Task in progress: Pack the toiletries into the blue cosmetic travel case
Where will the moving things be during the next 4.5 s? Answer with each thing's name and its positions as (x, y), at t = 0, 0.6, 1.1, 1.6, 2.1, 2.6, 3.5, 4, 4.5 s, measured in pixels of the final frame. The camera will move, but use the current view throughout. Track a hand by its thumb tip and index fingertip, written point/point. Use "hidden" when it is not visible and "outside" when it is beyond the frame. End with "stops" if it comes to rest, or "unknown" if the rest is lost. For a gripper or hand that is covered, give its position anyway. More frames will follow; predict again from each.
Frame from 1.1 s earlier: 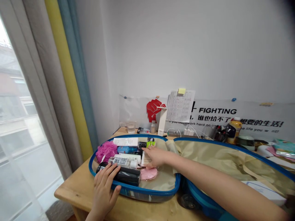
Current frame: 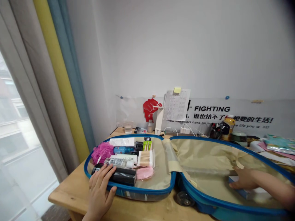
blue travel case: (183, 173) (183, 173) (183, 173) (183, 173) (183, 173) (181, 172) (149, 167) stops
white box with blue curves: (244, 187) (209, 152) (142, 159) (141, 163) (111, 151) stops
left hand: (115, 184)/(115, 167) (115, 184)/(115, 167) (115, 183)/(115, 167) (115, 184)/(115, 167) (115, 184)/(115, 167) (110, 180)/(110, 164) (85, 163)/(85, 151) (87, 160)/(90, 150) (92, 156)/(92, 150)
right hand: (231, 180)/(229, 173) (204, 152)/(201, 135) (144, 172)/(134, 142) (141, 181)/(133, 148) (183, 178)/(178, 157) (183, 190)/(170, 170) (132, 183)/(137, 161) (233, 193)/(217, 178) (238, 195)/(222, 179)

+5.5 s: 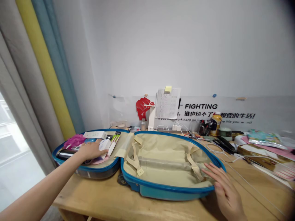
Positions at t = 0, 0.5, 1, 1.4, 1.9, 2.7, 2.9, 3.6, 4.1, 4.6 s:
white box with blue curves: (104, 146) (137, 145) (185, 172) (192, 174) (191, 173) (187, 174) stops
long white carton: (94, 135) (94, 135) (94, 135) (94, 135) (94, 135) (101, 135) (101, 135) (125, 116) (169, 161) (164, 162)
left hand: (107, 149)/(100, 141) (133, 153)/(133, 138) (181, 183)/(182, 164) (187, 187)/(187, 167) (184, 183)/(191, 178) (102, 136)/(103, 131) (101, 137)/(102, 132) (122, 122)/(125, 111) (168, 167)/(173, 149) (165, 169)/(170, 152)
right hand: (215, 183)/(202, 170) (212, 182)/(201, 169) (208, 185)/(200, 167) stops

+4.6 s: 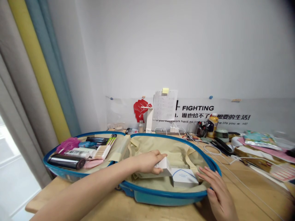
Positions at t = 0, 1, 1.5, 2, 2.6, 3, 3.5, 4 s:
long white carton: (161, 166) (154, 173) (154, 173) (154, 173) (154, 173) (154, 173) (154, 173) hidden
black cylindrical bottle: (67, 161) (67, 161) (67, 161) (67, 161) (71, 162) (73, 160) (109, 153) (157, 174)
left hand: (162, 173)/(167, 155) (162, 166)/(170, 165) unknown

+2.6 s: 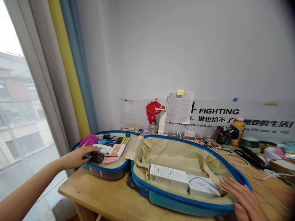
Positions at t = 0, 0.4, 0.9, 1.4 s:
black cylindrical bottle: (92, 156) (93, 154) (126, 151) (174, 179)
left hand: (90, 158)/(99, 151) (92, 158)/(99, 151) (128, 156)/(132, 143) (180, 190)/(183, 171)

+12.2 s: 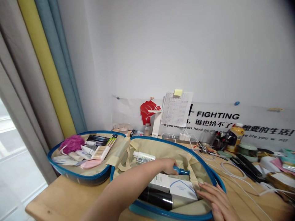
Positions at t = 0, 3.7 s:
flat white printed packet: (84, 155) (161, 143)
left hand: (178, 174)/(177, 167) (160, 141)/(161, 140)

